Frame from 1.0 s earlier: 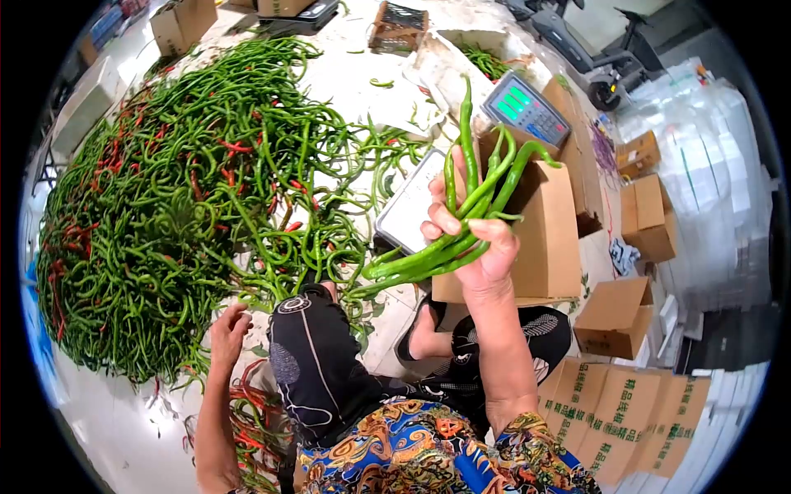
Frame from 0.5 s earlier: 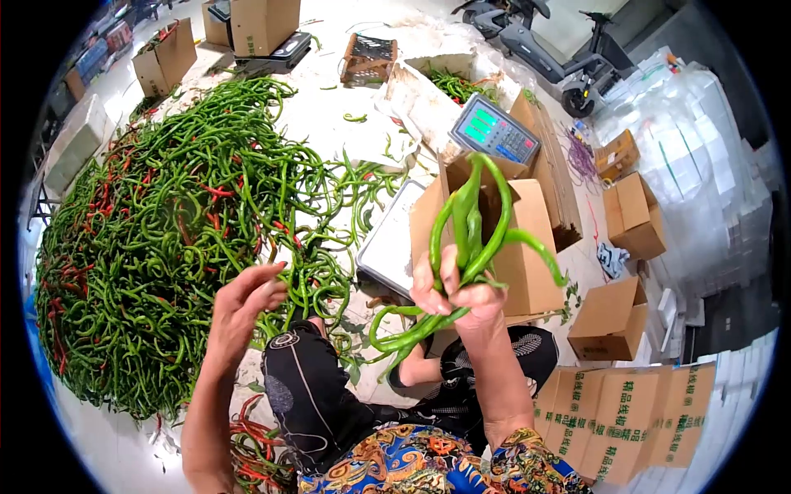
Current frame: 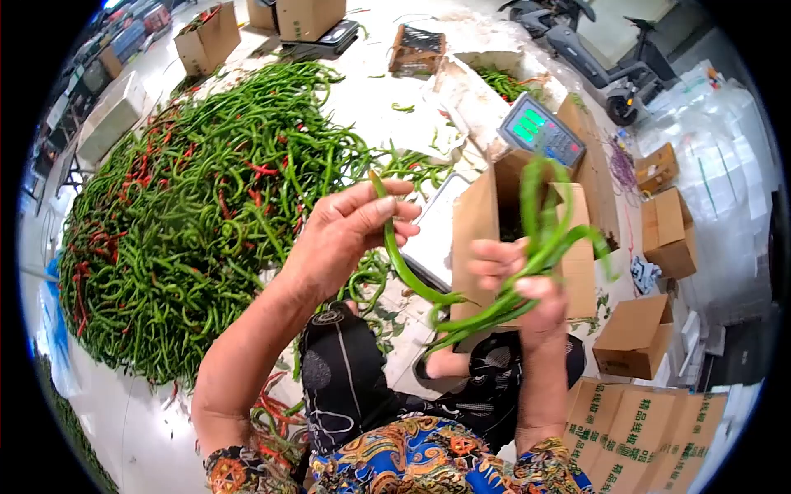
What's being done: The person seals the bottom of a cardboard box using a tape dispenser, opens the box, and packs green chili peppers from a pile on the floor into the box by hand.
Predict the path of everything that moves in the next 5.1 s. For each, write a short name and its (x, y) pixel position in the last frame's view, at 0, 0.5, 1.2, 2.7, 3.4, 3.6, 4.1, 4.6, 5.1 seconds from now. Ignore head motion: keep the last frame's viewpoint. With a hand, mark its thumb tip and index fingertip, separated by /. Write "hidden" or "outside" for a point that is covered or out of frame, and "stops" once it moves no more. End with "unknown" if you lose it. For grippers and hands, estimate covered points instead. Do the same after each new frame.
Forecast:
bunch of green chili peppers: (534, 262) (556, 238) hidden hidden hidden hidden hidden hidden hidden
long curved green chili pepper: (403, 268) (367, 266) hidden hidden hidden hidden hidden hidden hidden
bunch of curly green chili peppers: hidden hidden hidden (396, 292) (383, 276) (386, 276) (383, 280) (390, 279) (383, 265)
long green chili pepper: hidden hidden hidden (281, 243) (272, 240) (295, 234) hidden hidden hidden
small handful of green chili peppers: hidden hidden hidden hidden hidden hidden hidden (301, 278) (297, 240)
left hand: (390, 200)/(404, 190) (339, 204)/(355, 192) (488, 65)/(461, 50) (358, 275)/(353, 264) (287, 259)/(283, 262) (309, 250)/(313, 247) (365, 296)/(367, 289) (295, 285)/(293, 264) (294, 244)/(282, 232)
right hand: (527, 286)/(507, 263) (550, 230)/(556, 210) (395, 366)/(394, 354) (386, 285)/(381, 293) (375, 276)/(373, 281) (378, 275)/(376, 278) (372, 280)/(373, 281) (380, 281)/(380, 284) (377, 268)/(372, 269)

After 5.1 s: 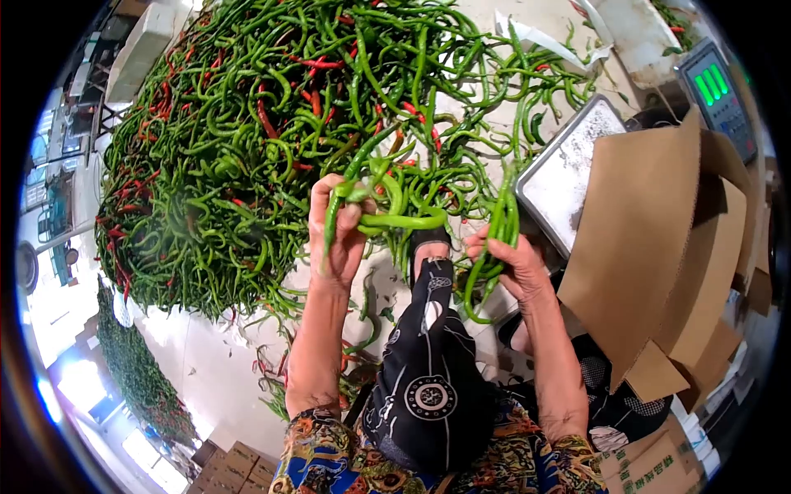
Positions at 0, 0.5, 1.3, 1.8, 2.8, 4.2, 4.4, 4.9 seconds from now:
bunch of curly green chili peppers: (499, 235) (527, 227) (578, 228) (584, 250) (583, 268) (744, 376) stops
left hand: (357, 210)/(340, 181) (479, 270)/(504, 258) (459, 269)/(491, 257) (486, 143)/(480, 133) (527, 286)/(546, 266) (464, 231)/(471, 222) (449, 226)/(455, 217) (498, 230)/(500, 223)
right hand: (490, 241)/(480, 232) (521, 240)/(512, 204) (560, 251)/(553, 221) (568, 272)/(564, 239) (588, 256)/(576, 227) unknown

